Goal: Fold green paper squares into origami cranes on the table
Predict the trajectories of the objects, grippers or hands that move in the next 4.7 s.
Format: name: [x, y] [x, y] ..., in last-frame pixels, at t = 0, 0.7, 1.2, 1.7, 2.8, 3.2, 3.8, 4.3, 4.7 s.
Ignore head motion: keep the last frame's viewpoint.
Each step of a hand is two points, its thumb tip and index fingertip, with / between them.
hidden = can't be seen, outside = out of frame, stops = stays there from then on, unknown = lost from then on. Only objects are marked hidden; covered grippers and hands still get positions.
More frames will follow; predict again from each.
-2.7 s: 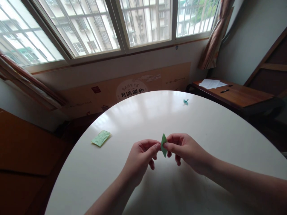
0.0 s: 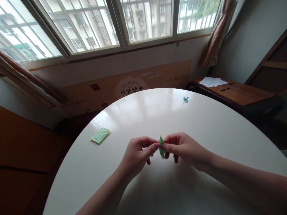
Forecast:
partly folded green paper crane: [161, 147] [161, 146] [161, 142] [162, 143] [161, 150] [160, 142] [164, 141] [161, 137] [162, 140]
left hand: [162, 144]/[162, 148] [162, 143]/[161, 147] [163, 144]/[162, 151] [162, 142]/[162, 143] [161, 142]/[160, 147] [157, 140]/[157, 146] [162, 143]/[160, 148] [163, 143]/[164, 149] [160, 143]/[159, 145]
right hand: [159, 148]/[156, 151] [159, 149]/[156, 150] [160, 144]/[158, 147] [160, 146]/[157, 147] [159, 153]/[161, 157] [160, 144]/[161, 148] [160, 145]/[159, 146] stops

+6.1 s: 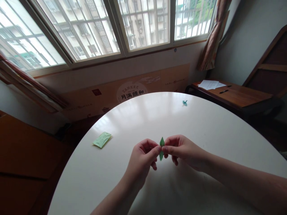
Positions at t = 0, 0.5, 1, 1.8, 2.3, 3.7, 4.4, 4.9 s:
partly folded green paper crane: [161, 148] [161, 146] [160, 147] [161, 147] [161, 145] [161, 141] [162, 144] [161, 144]
left hand: [165, 146]/[160, 152] [162, 145]/[161, 147] [160, 146]/[159, 150] [161, 144]/[161, 148] [163, 146]/[163, 153] [157, 147]/[159, 152] stops
right hand: [161, 151]/[162, 154] [161, 148]/[157, 149] [160, 149]/[155, 150] [159, 148]/[158, 151] [160, 146]/[159, 148] [160, 146]/[160, 146] stops

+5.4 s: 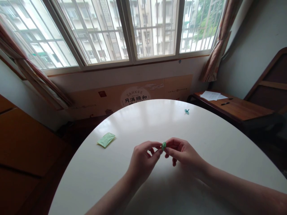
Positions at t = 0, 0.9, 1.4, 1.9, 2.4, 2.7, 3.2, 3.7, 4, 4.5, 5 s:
left hand: [161, 150]/[164, 148] [161, 151]/[164, 151] [162, 151]/[164, 150] [163, 150]/[164, 149] [162, 150]/[165, 152] [161, 151]/[165, 155] [160, 150]/[164, 150] [161, 151]/[164, 153] [159, 152]/[164, 153] [160, 152]/[163, 155] [160, 152]/[164, 152]
right hand: [163, 150]/[163, 149] [163, 150]/[165, 149] [164, 149]/[165, 146] [165, 151]/[165, 147] [166, 150]/[165, 147] [164, 152]/[163, 145] [166, 151]/[164, 142] [165, 152]/[162, 141] stops

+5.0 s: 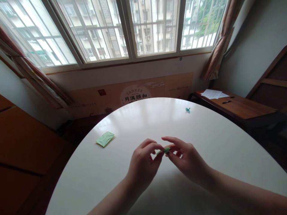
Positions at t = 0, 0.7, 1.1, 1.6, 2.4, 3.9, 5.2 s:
partly folded green paper crane: [166, 150] [166, 151] [167, 151] [165, 150] [164, 153] [162, 146] [163, 153]
left hand: [160, 153]/[164, 153] [162, 152]/[167, 152] [162, 152]/[168, 153] [161, 153]/[162, 155] [162, 154]/[163, 161] [163, 150]/[165, 155] [161, 154]/[163, 160]
right hand: [168, 153]/[161, 140] [167, 153]/[160, 140] [167, 153]/[160, 139] [168, 153]/[161, 139] [167, 154]/[160, 139] [167, 153]/[163, 151] [163, 154]/[160, 151]

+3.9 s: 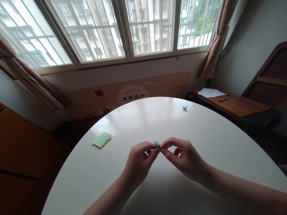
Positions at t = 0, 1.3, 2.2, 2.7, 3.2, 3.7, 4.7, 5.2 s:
partly folded green paper crane: [158, 145] [159, 153] [161, 151] [161, 149] [162, 150] [162, 152] [161, 152] [160, 152]
left hand: [159, 150]/[161, 154] [157, 154]/[159, 159] [161, 151]/[161, 156] [161, 152]/[159, 152] [161, 154]/[164, 152] [163, 156]/[164, 153] [164, 152]/[162, 153] [164, 150]/[160, 153]
right hand: [163, 152]/[159, 150] [160, 153]/[156, 151] [160, 151]/[160, 153] [161, 148]/[160, 151] [162, 148]/[163, 153] [161, 148]/[164, 154] [161, 150]/[163, 153] [160, 151]/[160, 156]

